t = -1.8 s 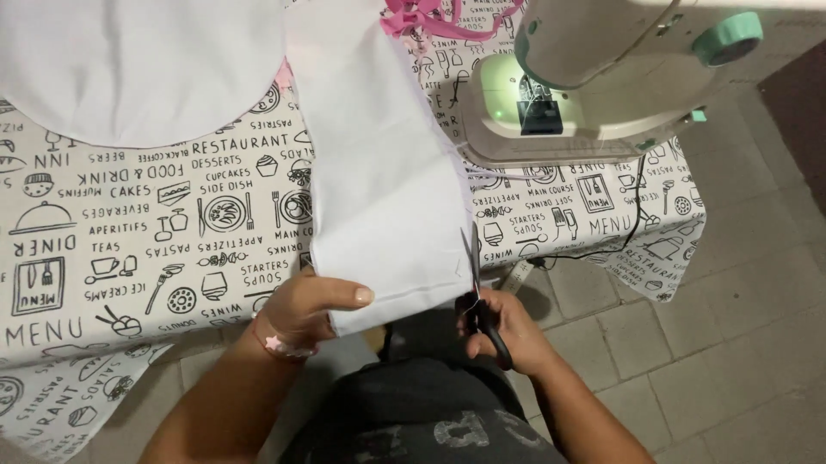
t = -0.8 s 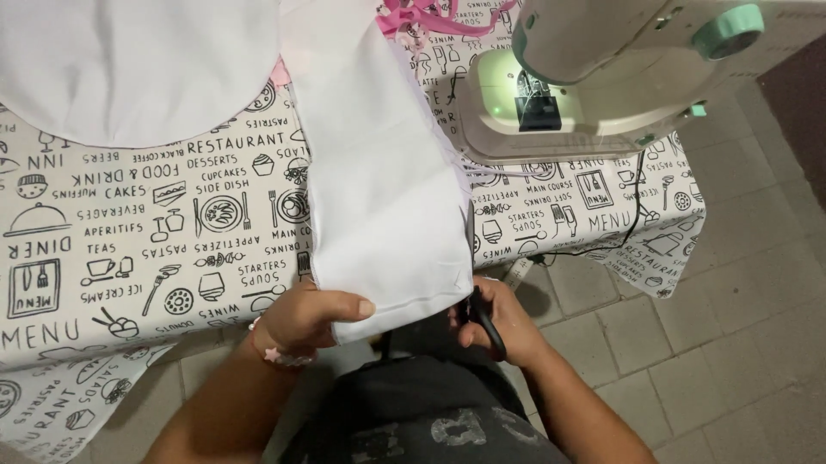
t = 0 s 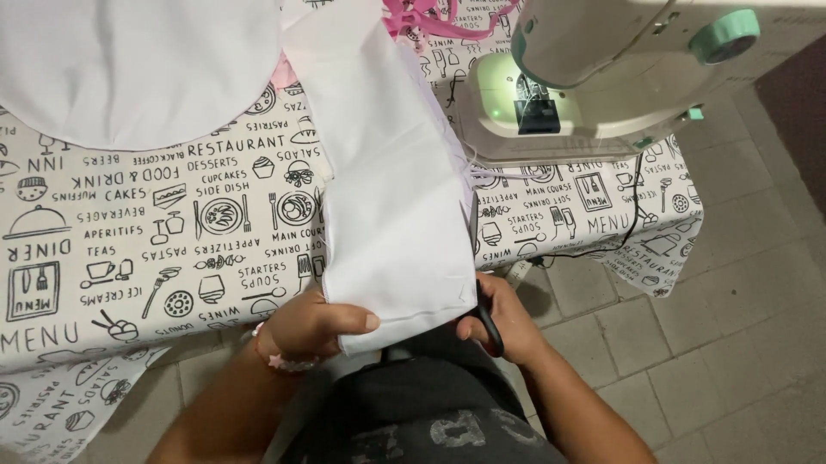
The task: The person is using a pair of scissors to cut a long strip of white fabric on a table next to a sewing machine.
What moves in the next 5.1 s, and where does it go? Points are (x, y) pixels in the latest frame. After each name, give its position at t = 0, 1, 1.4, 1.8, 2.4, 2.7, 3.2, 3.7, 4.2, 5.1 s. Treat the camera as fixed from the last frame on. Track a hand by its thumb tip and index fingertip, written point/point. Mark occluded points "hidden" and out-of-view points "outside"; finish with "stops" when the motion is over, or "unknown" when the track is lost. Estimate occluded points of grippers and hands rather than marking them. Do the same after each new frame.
long white fabric strip: (390, 184) (385, 190) (383, 190) (383, 190) (383, 193) (387, 195) (390, 199) (381, 205) (383, 213) (388, 213)
left hand: (408, 313)/(415, 291) (387, 302)/(410, 255) (390, 297)/(413, 255) (384, 301)/(409, 266) (387, 306)/(413, 274) (387, 312)/(405, 294) (385, 295)/(412, 280) (376, 298)/(405, 270) (376, 310)/(402, 278) (392, 313)/(406, 275)
right hand: (444, 329)/(435, 295) (456, 343)/(452, 310) (448, 328)/(456, 311) (453, 340)/(451, 309) (447, 326)/(459, 313) (454, 328)/(450, 306) (450, 325)/(470, 319) (458, 347)/(458, 320) (454, 339)/(453, 312) (446, 324)/(452, 306)

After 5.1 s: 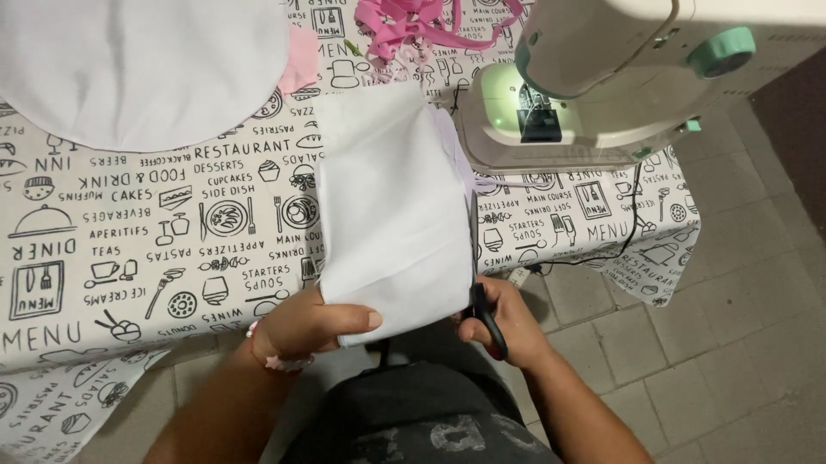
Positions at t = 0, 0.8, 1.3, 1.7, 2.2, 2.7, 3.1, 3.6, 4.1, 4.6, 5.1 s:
black-handled scissors: (475, 282) (470, 278) (467, 275) (471, 268) (474, 270) (477, 260) (481, 257) (481, 253) (483, 251) (490, 250) (510, 244)
long white fabric strip: (394, 219) (372, 216) (374, 221) (380, 228) (383, 233) (390, 240) (397, 245) (397, 248) (401, 254) (405, 257) (403, 263)
left hand: (397, 318)/(410, 281) (358, 273)/(397, 252) (372, 274)/(405, 263) (376, 291)/(409, 273) (376, 306)/(412, 278) (379, 320)/(409, 290) (390, 325)/(412, 302) (399, 327)/(412, 312) (400, 331)/(412, 313) (398, 336)/(410, 318) (385, 327)/(398, 307)
right hand: (449, 330)/(454, 312) (455, 340)/(452, 314) (440, 333)/(452, 321) (449, 331)/(449, 309) (445, 327)/(451, 311) (442, 311)/(455, 305) (453, 314)/(451, 294) (450, 305)/(459, 294) (452, 305)/(447, 282) (457, 304)/(467, 298) (500, 302)/(480, 288)

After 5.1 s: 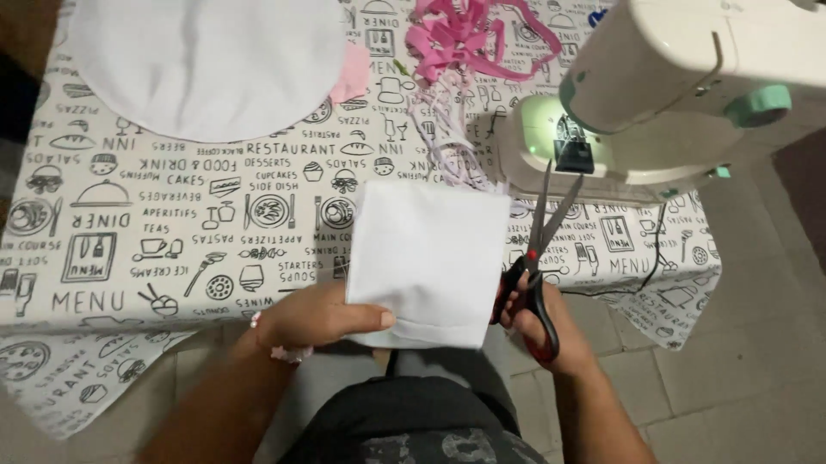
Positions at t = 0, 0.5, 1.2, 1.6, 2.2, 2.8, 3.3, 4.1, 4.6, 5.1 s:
black-handled scissors: (533, 256) (572, 230) (535, 290) (505, 331) (491, 307) (500, 312) (500, 311) (488, 302) stops
long white fabric strip: (427, 264) (401, 286) (391, 256) (386, 252) (388, 259) (393, 268) (395, 265) (400, 275) (406, 283) (405, 283)
left hand: (406, 323)/(417, 307) (358, 294)/(374, 283) (373, 208)/(377, 206) (370, 204)/(376, 199) (369, 212)/(368, 219) (378, 217)/(367, 229) (375, 215)/(370, 226) (383, 219)/(383, 229) (390, 227)/(394, 237) (388, 225)/(395, 232)
right hand: (520, 311)/(499, 297) (485, 259)/(497, 253) (546, 366)/(523, 347) (546, 395)/(506, 380) (535, 375)/(509, 353) (545, 381)/(523, 358) (520, 383)/(526, 367) (511, 375)/(521, 362) (502, 367)/(503, 351) (500, 364)/(510, 348)

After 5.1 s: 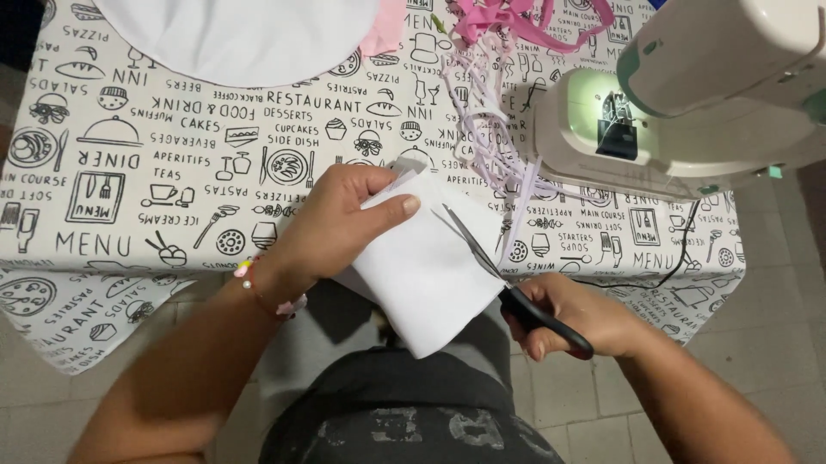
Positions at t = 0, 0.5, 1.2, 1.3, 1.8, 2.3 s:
black-handled scissors: (506, 285) (490, 272) (494, 272) (497, 276) (496, 279) (472, 262)
long white fabric strip: (426, 263) (429, 268) (429, 266) (429, 265) (428, 271) (429, 283)
left hand: (415, 201)/(420, 209) (424, 209)/(426, 217) (420, 208)/(423, 209) (420, 207)/(423, 209) (420, 211)/(424, 217) (435, 227)/(435, 233)
right hand: (514, 355)/(522, 340) (492, 343)/(515, 335) (504, 346)/(519, 330) (508, 349)/(521, 333) (511, 352)/(522, 333) (470, 335)/(497, 316)

